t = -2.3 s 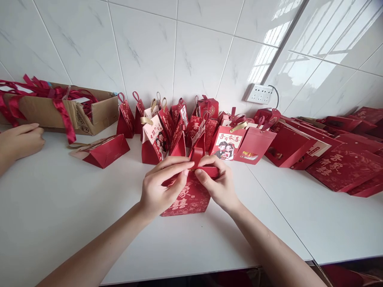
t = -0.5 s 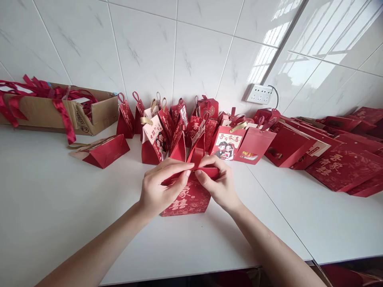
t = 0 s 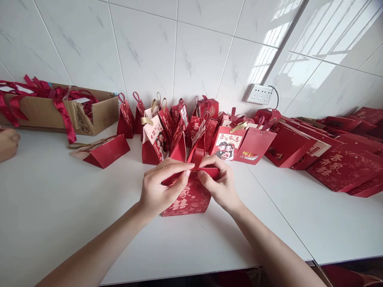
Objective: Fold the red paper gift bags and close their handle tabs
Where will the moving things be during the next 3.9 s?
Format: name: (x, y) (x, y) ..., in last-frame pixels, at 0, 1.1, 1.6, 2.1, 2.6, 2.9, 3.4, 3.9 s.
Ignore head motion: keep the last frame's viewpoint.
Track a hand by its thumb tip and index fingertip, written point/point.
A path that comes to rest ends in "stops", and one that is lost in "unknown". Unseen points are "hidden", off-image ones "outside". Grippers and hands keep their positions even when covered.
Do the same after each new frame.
left hand: (187, 168)/(196, 168) (186, 169)/(195, 168) (187, 169)/(196, 168) (187, 169)/(196, 169) (186, 169)/(196, 168) (188, 172)/(198, 172) (189, 173)/(192, 178) (189, 175)/(188, 182)
right hand: (198, 172)/(198, 171) (198, 172)/(197, 171) (198, 173)/(198, 171) (198, 171)/(197, 171) (197, 169)/(197, 171) (193, 172)/(198, 171) (190, 174)/(197, 171) (190, 175)/(198, 171)

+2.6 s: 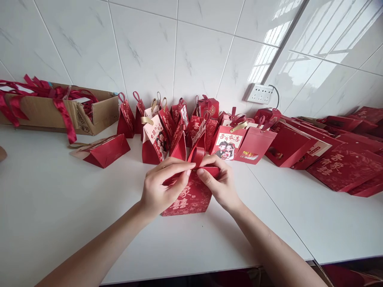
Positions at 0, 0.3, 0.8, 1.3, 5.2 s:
red floral gift bag with gold characters: (188, 193) (188, 192) (188, 193) (188, 193) (204, 157)
left hand: (187, 169)/(197, 167) (189, 172)/(198, 172) (189, 173)/(192, 178) (190, 175)/(188, 181) (189, 173)/(183, 159)
right hand: (198, 169)/(198, 170) (193, 171)/(199, 171) (191, 174)/(198, 171) (191, 174)/(198, 171) (229, 144)/(211, 147)

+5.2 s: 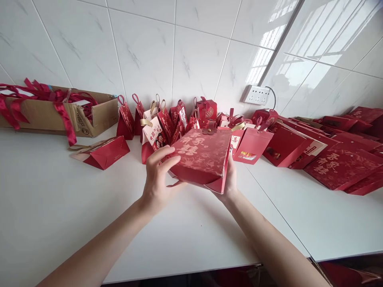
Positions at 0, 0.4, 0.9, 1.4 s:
left hand: (188, 173)/(182, 159) (186, 173)/(191, 176) (188, 181)/(195, 174) (193, 183)/(192, 169)
right hand: (227, 145)/(209, 148) (236, 148)/(208, 151) (220, 152)/(208, 154) (221, 159)/(214, 155)

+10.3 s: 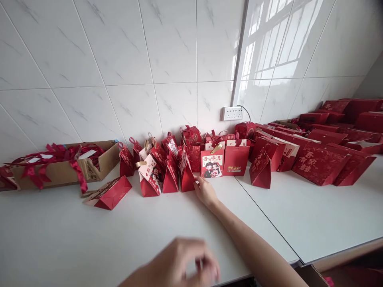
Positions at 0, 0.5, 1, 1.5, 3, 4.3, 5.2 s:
red windowed gift bag with white cartoon flap: (188, 175) (193, 187) (184, 205) (180, 212) (182, 217) stops
left hand: (207, 238)/(211, 249) (177, 195)/(170, 180) (176, 196)/(176, 196) (175, 198)/(171, 191) (179, 198)/(181, 190) (178, 200)/(181, 193) (180, 198)/(176, 191)
right hand: (196, 183)/(193, 183) (200, 186)/(198, 190) (198, 183)/(194, 180) (186, 198)/(185, 196) (186, 196)/(187, 198) (187, 196)/(187, 197) (186, 197)/(189, 192)

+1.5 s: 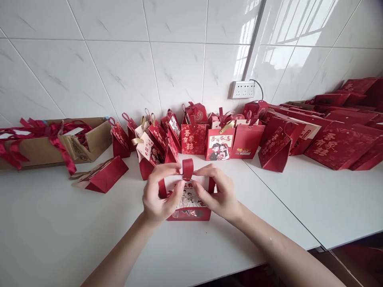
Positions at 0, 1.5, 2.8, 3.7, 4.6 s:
left hand: (182, 181)/(177, 171) (186, 181)/(189, 171) (185, 182)/(189, 174) (187, 180)/(183, 172) (187, 184)/(184, 181)

